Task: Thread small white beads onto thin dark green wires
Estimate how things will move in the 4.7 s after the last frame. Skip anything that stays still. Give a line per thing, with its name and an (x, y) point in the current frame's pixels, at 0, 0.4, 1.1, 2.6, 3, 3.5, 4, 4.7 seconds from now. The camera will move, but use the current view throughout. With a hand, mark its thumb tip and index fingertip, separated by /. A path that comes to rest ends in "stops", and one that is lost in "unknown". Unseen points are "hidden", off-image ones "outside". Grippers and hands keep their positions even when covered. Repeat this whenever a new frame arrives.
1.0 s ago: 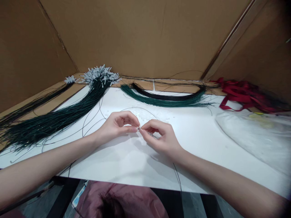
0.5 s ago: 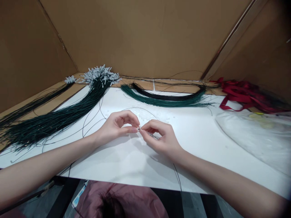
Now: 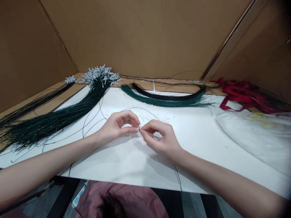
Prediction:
thin dark green wire with beads: (150, 134) (150, 134) (150, 134) (149, 134) (149, 134) (148, 133) (146, 135) (145, 137)
left hand: (137, 131)/(138, 125) (138, 131)/(138, 125) (139, 131)/(138, 125) (138, 131)/(138, 128) (138, 134)/(141, 127) (137, 130)/(139, 126) (136, 131)/(138, 128) (134, 133)/(135, 130)
right hand: (143, 132)/(141, 136) (144, 132)/(142, 136) (144, 131)/(142, 136) (140, 133)/(143, 133) (140, 134)/(143, 133) (141, 134)/(141, 134) (141, 136)/(140, 135) (141, 138)/(140, 138)

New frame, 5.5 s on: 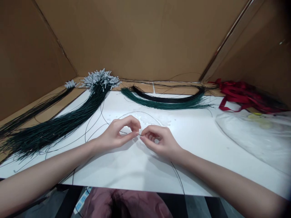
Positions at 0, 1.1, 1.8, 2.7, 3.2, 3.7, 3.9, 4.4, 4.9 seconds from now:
small white bead: hidden (133, 127) (140, 132) stops
left hand: (138, 134)/(139, 131) (132, 125)/(131, 127) (140, 131)/(138, 127) (140, 134)/(140, 129) (141, 132)/(139, 127) stops

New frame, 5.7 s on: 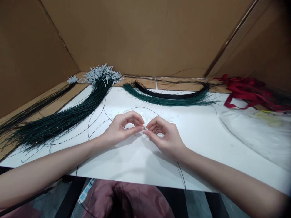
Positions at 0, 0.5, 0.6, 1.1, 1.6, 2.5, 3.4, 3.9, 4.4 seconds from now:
left hand: (143, 129)/(143, 124) (143, 129)/(143, 125) (142, 129)/(143, 127) (142, 131)/(140, 127) (141, 132)/(138, 129) (140, 132)/(139, 130) (140, 131)/(137, 128) (139, 129)/(139, 123) (141, 121)/(141, 122)
right hand: (144, 132)/(148, 131) (145, 132)/(145, 131) (145, 133)/(144, 133) (147, 135)/(146, 135) (143, 140)/(142, 130) (145, 135)/(145, 135) (144, 135)/(145, 136) (145, 134)/(145, 134) (144, 134)/(144, 137)

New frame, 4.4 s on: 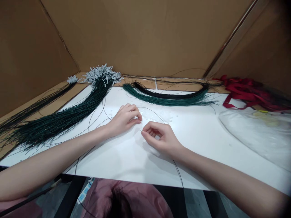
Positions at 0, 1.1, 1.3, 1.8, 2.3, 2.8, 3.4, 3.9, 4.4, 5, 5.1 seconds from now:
left hand: (141, 120)/(140, 122) (141, 126)/(142, 124) (141, 127)/(141, 126) (141, 126)/(141, 127) (141, 126)/(141, 126) (141, 128)/(141, 128) (141, 129)/(142, 128) (141, 130)/(141, 129) (141, 129)/(142, 128) (141, 130)/(142, 125) (142, 130)/(142, 125)

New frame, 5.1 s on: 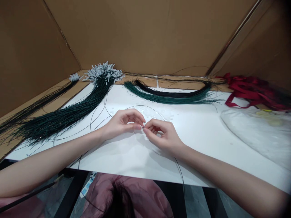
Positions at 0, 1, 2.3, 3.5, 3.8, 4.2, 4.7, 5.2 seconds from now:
left hand: (143, 127)/(143, 123) (143, 123)/(145, 123) (140, 125)/(141, 117) (143, 128)/(142, 122) (139, 120)/(141, 118) (140, 117)/(141, 116) stops
right hand: (146, 131)/(146, 134) (142, 130)/(146, 128) (149, 134)/(145, 129) (145, 131)/(145, 132) stops

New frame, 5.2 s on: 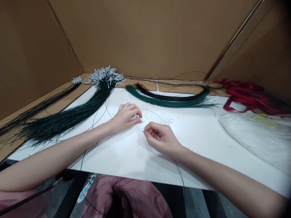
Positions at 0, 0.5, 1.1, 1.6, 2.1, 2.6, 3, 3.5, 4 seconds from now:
small white bead: hidden (141, 121) (143, 130) stops
left hand: (142, 121)/(141, 119) (140, 120)/(139, 122) (143, 132)/(142, 125) (142, 132)/(142, 126) (143, 132)/(142, 126) stops

